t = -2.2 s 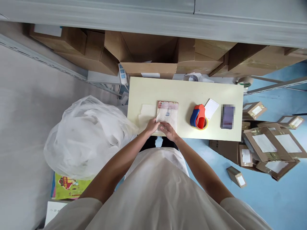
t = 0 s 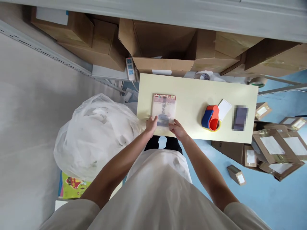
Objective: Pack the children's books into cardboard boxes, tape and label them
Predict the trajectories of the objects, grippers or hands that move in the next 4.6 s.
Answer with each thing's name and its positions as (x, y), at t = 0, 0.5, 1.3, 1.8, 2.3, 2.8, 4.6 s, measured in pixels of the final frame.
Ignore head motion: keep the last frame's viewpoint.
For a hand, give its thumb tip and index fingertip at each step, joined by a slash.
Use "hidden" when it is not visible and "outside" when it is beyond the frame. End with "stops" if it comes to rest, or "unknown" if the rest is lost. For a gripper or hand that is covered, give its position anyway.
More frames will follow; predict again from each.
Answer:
book wrapped in white foam: (164, 110) (155, 87) stops
right hand: (169, 124)/(169, 120) (160, 104)/(160, 99) (174, 130)/(176, 124) (188, 143)/(186, 140) (149, 177)/(147, 169) outside outside

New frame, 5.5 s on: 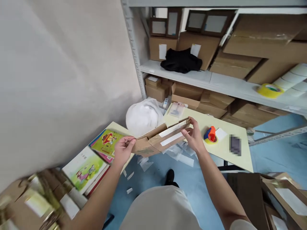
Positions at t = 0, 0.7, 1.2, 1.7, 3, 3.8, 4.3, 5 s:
small cardboard box with white labels: (161, 137) (193, 121) (194, 117) (194, 117) (194, 116) (194, 120) (195, 119) (194, 123)
left hand: (135, 140)/(132, 139) (175, 119)/(173, 118) (187, 106)/(188, 106) (194, 108)/(196, 107) (182, 116)/(181, 111) (182, 121)/(182, 113) (183, 119)/(185, 111) (182, 123)/(183, 117)
right hand: (183, 128)/(187, 119) (208, 120)/(210, 113) (205, 127)/(207, 124) (198, 126)/(206, 128) (207, 126)/(207, 123) (205, 125)/(203, 123) (204, 125)/(203, 121) (204, 130)/(202, 125)

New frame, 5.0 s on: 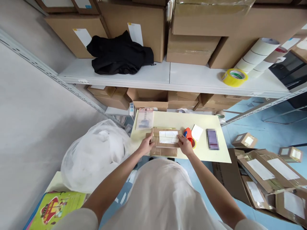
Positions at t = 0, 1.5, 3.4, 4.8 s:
blue and orange tape dispenser: (189, 137) (191, 125) (175, 136) (180, 137)
left hand: (153, 144)/(153, 133) (163, 145)/(164, 135) (163, 130)/(164, 133) (154, 137)/(151, 126)
right hand: (180, 143)/(176, 136) (196, 126)/(198, 133) (181, 132)/(187, 138) (182, 134)/(191, 140)

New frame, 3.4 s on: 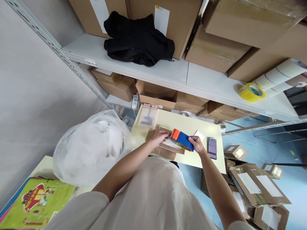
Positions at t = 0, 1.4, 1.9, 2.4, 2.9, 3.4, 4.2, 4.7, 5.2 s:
small cardboard box with white labels: (166, 144) (166, 142) (170, 142) (171, 141) (170, 137) stops
blue and orange tape dispenser: (181, 140) (185, 142) (191, 143) (198, 143) (200, 143) (200, 144) (194, 149) (190, 146) (191, 149)
left hand: (169, 131)/(170, 134) (158, 137)/(156, 124) (160, 147)/(167, 127) (170, 150)/(170, 129) (187, 153)/(187, 134) (188, 156)/(187, 144) (191, 145)/(191, 133) (157, 134)/(151, 126) (159, 143)/(157, 133)
right hand: (188, 138)/(192, 144) (189, 140)/(196, 147) (194, 141)/(202, 148) (199, 141)/(205, 147) (201, 142)/(207, 147) (197, 142)/(202, 146) (192, 158)/(192, 154) (187, 152)/(190, 144) (179, 149)/(181, 142)

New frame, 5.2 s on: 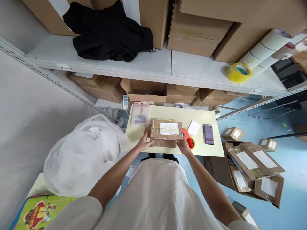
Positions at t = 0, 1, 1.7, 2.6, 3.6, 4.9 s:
book wrapped in white foam: (141, 113) (141, 113) (141, 113) (141, 113) (141, 113) (131, 106)
small cardboard box with white labels: (166, 132) (164, 131) (166, 134) (164, 126) stops
left hand: (155, 140)/(152, 130) (150, 141)/(147, 129) (148, 128)/(147, 125) (163, 133)/(155, 123) (155, 137)/(149, 124) (124, 116)/(122, 112)
right hand: (176, 142)/(177, 134) (181, 139)/(182, 132) (181, 128)/(186, 121) (168, 133)/(163, 127) (173, 139)/(183, 125) (172, 137)/(180, 123)

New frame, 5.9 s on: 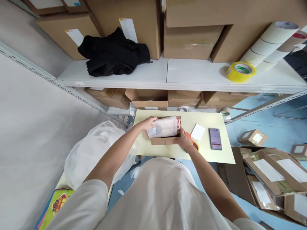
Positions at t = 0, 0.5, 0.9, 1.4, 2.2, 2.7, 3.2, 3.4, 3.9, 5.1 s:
small cardboard box with white labels: (165, 137) (165, 134) (165, 132) (165, 132) (165, 132) (164, 129) (165, 132) (164, 132) (164, 132) (161, 138)
blue and orange tape dispenser: (192, 142) (192, 142) (192, 142) (192, 142) (192, 142) (192, 142) (192, 142) (192, 142) hidden (170, 131)
left hand: (155, 126)/(158, 124) (155, 129)/(159, 128) (158, 130)/(162, 128) (151, 134)/(149, 125) (154, 148)/(154, 135) (151, 136)/(148, 129) (155, 135)/(155, 126) (162, 140)/(162, 128) (161, 140)/(164, 129) (160, 126)/(162, 129)
right hand: (176, 140)/(180, 127) (176, 141)/(181, 129) (176, 139)/(180, 130) (181, 133)/(188, 126) (184, 140)/(176, 131) (175, 129)/(179, 112) (175, 135)/(173, 127) (180, 137)/(181, 129) unknown

